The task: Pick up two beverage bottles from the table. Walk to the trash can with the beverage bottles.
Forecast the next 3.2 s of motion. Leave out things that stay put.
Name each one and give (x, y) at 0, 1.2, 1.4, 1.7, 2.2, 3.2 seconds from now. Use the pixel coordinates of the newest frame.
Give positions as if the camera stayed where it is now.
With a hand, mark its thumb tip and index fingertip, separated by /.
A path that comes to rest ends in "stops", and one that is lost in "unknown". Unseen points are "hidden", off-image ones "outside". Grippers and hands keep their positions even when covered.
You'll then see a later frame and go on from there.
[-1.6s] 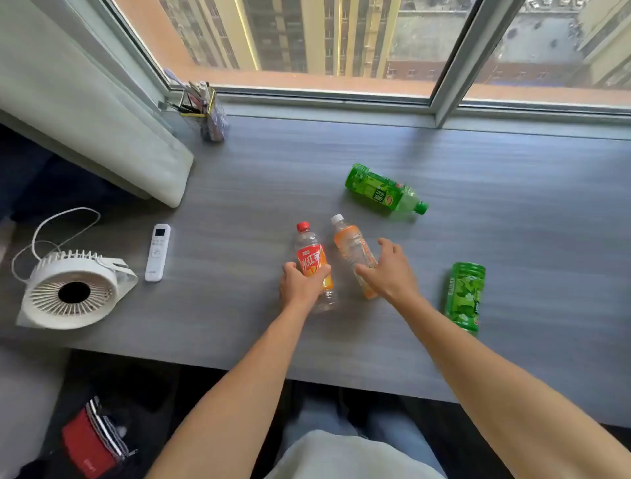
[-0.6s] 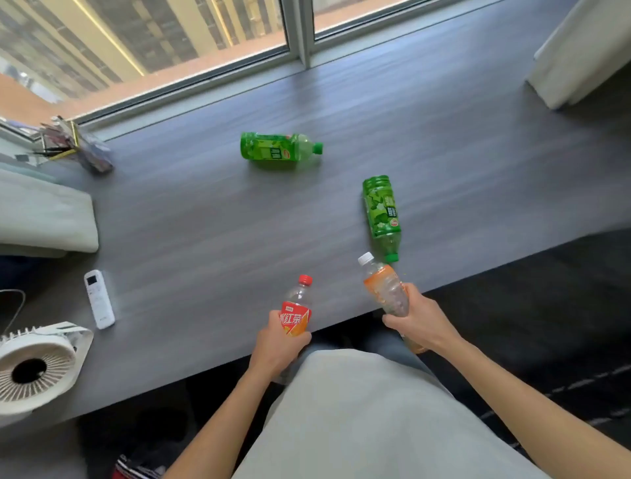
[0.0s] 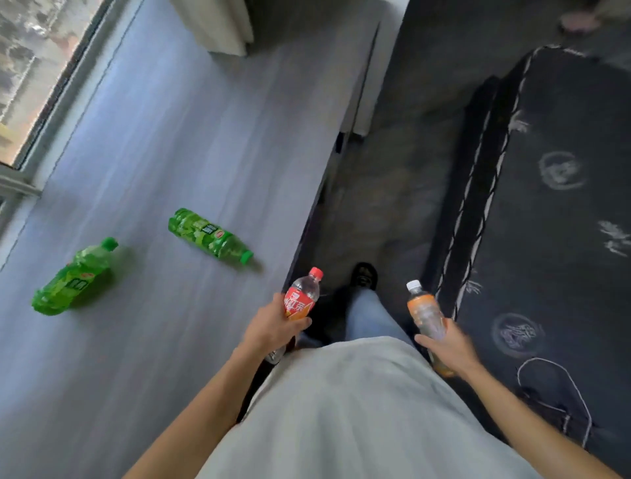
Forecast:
red-capped iced tea bottle: (295, 309) (407, 97) (451, 48) (473, 8) outside outside
white-capped orange-label bottle: (430, 323) (533, 150) (545, 147) (580, 78) outside outside
left hand: (311, 320)/(289, 307) (425, 98)/(406, 98) (468, 51)/(448, 53) (491, 11)/(467, 12) outside outside
right hand: (415, 339)/(434, 330) (521, 152)/(527, 163) (547, 143)/(546, 158) (570, 82)/(577, 87) outside outside

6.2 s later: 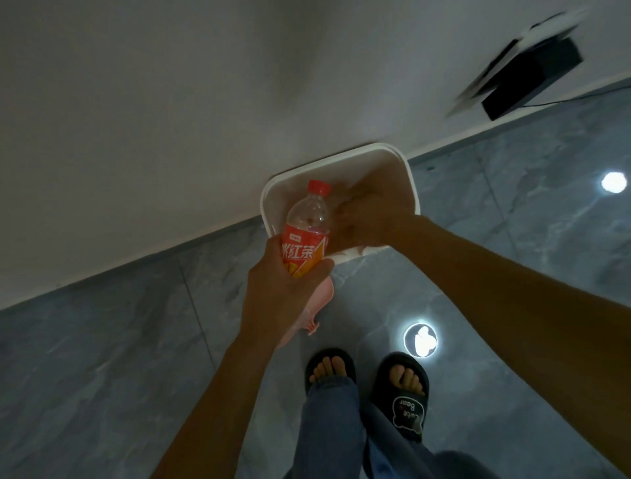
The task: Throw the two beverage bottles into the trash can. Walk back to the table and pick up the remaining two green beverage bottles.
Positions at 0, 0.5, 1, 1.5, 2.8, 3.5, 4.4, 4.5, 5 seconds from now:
red-capped iced tea bottle: (302, 255) (356, 202) (350, 223) (334, 229) (334, 229) hidden hidden hidden hidden
left hand: (330, 261)/(299, 240) (378, 224)/(347, 183) (354, 231)/(344, 212) (326, 287)/(332, 283) unknown
right hand: (342, 233)/(341, 220) (373, 254)/(366, 242) (372, 256)/(365, 246) (433, 349)/(411, 325) unknown

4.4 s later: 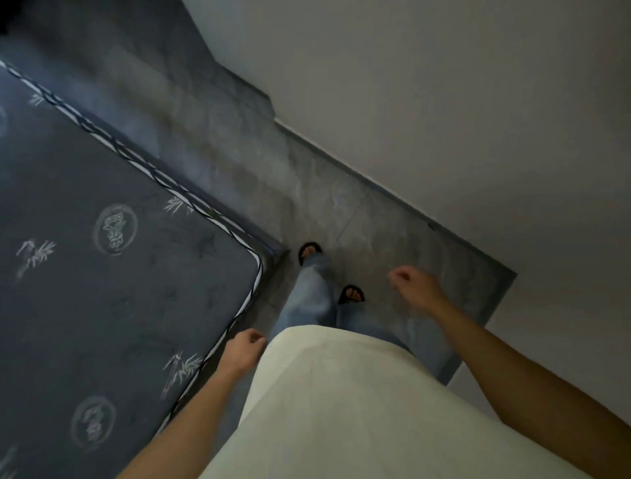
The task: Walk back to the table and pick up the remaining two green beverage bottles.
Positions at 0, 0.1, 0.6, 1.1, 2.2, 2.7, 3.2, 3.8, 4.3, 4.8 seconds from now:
left hand: (264, 342)/(266, 344) (258, 339)/(261, 342) (214, 197)/(220, 201) (175, 144)/(183, 148) outside outside outside outside outside outside
right hand: (392, 277)/(391, 286) (374, 242)/(371, 249) (354, 175)/(356, 184) (283, 71)/(285, 82) outside outside outside outside outside outside

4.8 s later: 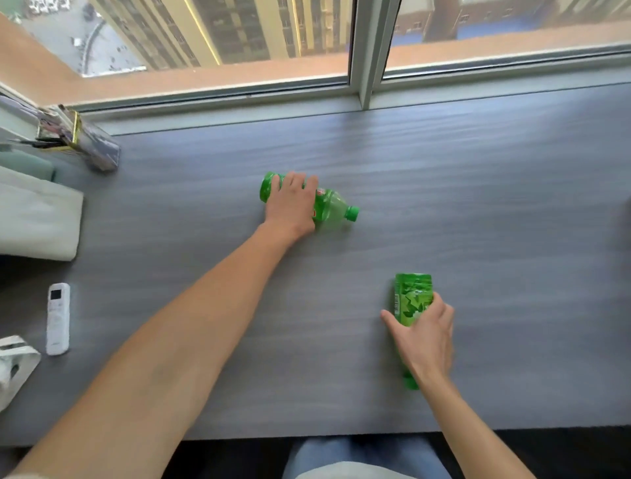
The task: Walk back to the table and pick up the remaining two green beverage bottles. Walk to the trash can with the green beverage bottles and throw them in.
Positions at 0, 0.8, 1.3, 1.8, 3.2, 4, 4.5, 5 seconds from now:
green tea bottle: (308, 200) (285, 385) (338, 414) (519, 477) outside outside outside outside
green tea bottle: (414, 321) (463, 387) outside outside outside outside outside outside
left hand: (302, 218)/(310, 185) (312, 399)/(283, 376) (354, 447)/(341, 407) outside/(528, 474) outside outside outside outside
right hand: (384, 313)/(433, 296) (443, 393)/(450, 355) outside outside outside outside outside outside

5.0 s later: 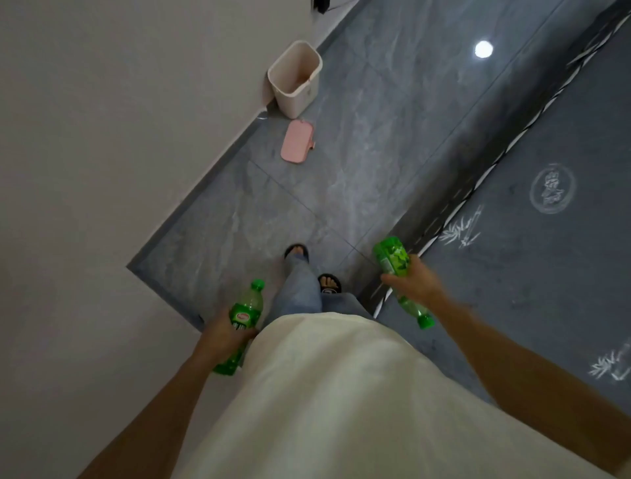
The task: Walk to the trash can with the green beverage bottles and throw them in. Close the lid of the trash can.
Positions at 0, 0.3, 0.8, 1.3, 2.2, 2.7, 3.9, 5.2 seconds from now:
green tea bottle: (241, 326) (228, 274) (300, 107) (304, 116) (294, 69) (286, 76) (296, 68) (300, 89)
green tea bottle: (403, 281) (397, 221) (444, 202) (455, 80) (398, 29) (306, 60) hidden (291, 83)
left hand: (260, 331)/(245, 311) (240, 274)/(234, 270) (316, 104)/(299, 99) (325, 103)/(304, 108) (306, 50)/(288, 63) (297, 65)/(284, 71) (305, 67)/(290, 63) (309, 147)/(305, 145)
right hand: (382, 278)/(403, 267) (373, 210)/(396, 205) (423, 188)/(447, 188) (437, 63)/(455, 64) (381, 25)/(387, 18) (306, 57)/(297, 46) (318, 77)/(312, 77) (317, 132)/(308, 132)

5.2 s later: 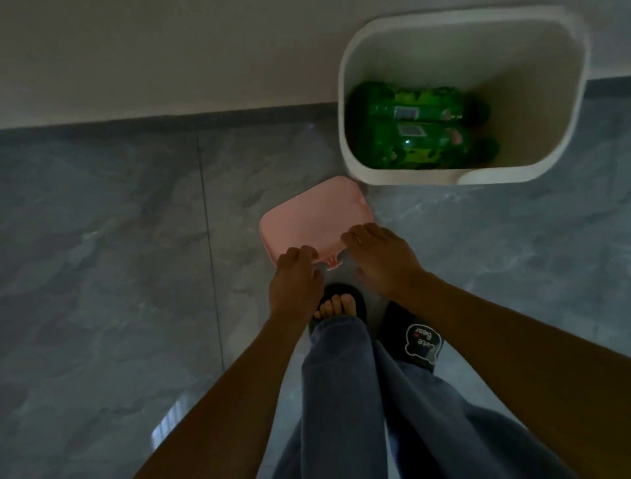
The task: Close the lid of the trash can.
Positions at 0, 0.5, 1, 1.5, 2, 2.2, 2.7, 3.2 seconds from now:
pink trash can lid: (315, 221) (311, 234) (303, 284) outside (486, 84) (477, 91) (476, 80) (472, 82)
left hand: (316, 270)/(314, 256) (299, 282)/(303, 278) (262, 349)/(286, 326) outside (452, 164)/(476, 92) (441, 167)/(475, 94) (443, 157)/(474, 84) (441, 158)/(476, 82)
right hand: (360, 263)/(348, 239) (350, 268)/(343, 257) (324, 372)/(324, 325) outside (479, 172)/(459, 162) (466, 176)/(450, 172) (459, 172)/(453, 175) (448, 173)/(449, 178)

